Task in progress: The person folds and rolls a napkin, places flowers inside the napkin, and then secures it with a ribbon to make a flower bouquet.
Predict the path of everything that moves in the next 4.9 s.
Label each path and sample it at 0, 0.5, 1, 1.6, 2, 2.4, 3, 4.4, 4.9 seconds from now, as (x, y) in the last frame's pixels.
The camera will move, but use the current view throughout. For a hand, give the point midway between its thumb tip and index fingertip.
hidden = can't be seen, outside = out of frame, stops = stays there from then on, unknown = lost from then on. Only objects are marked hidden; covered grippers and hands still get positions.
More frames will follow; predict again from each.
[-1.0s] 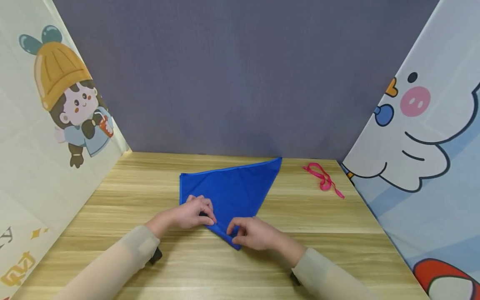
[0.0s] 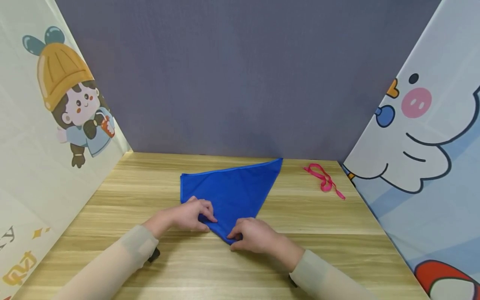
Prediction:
left hand: (214, 229) (216, 238) (217, 232) (217, 231) (218, 230) (215, 238) (219, 235) (226, 241) (229, 242)
right hand: (230, 247) (236, 248) (241, 244) (243, 245) (243, 245) (243, 248) (248, 246) (250, 242) (250, 247)

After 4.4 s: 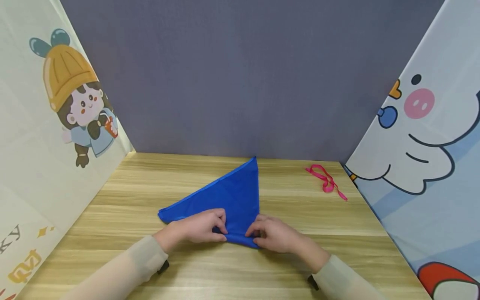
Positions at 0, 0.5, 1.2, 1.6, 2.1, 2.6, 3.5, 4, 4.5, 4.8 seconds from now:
left hand: (228, 241) (230, 242) (227, 234) (227, 234) (229, 237) (226, 235) (222, 229) (223, 231) (227, 235) (234, 237)
right hand: (252, 242) (252, 247) (256, 238) (253, 237) (250, 241) (251, 239) (249, 230) (249, 231) (246, 237) (253, 239)

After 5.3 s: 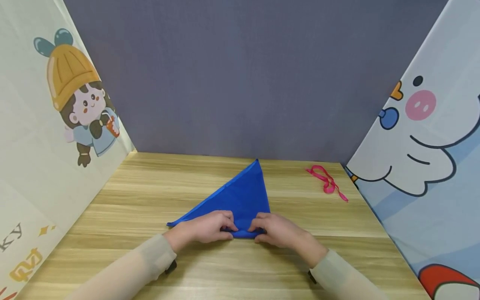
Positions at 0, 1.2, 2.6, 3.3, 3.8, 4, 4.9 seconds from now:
left hand: (237, 238) (236, 229) (235, 228) (236, 224) (236, 226) (236, 229) (233, 223)
right hand: (254, 239) (255, 230) (257, 227) (258, 225) (256, 225) (255, 229) (256, 222)

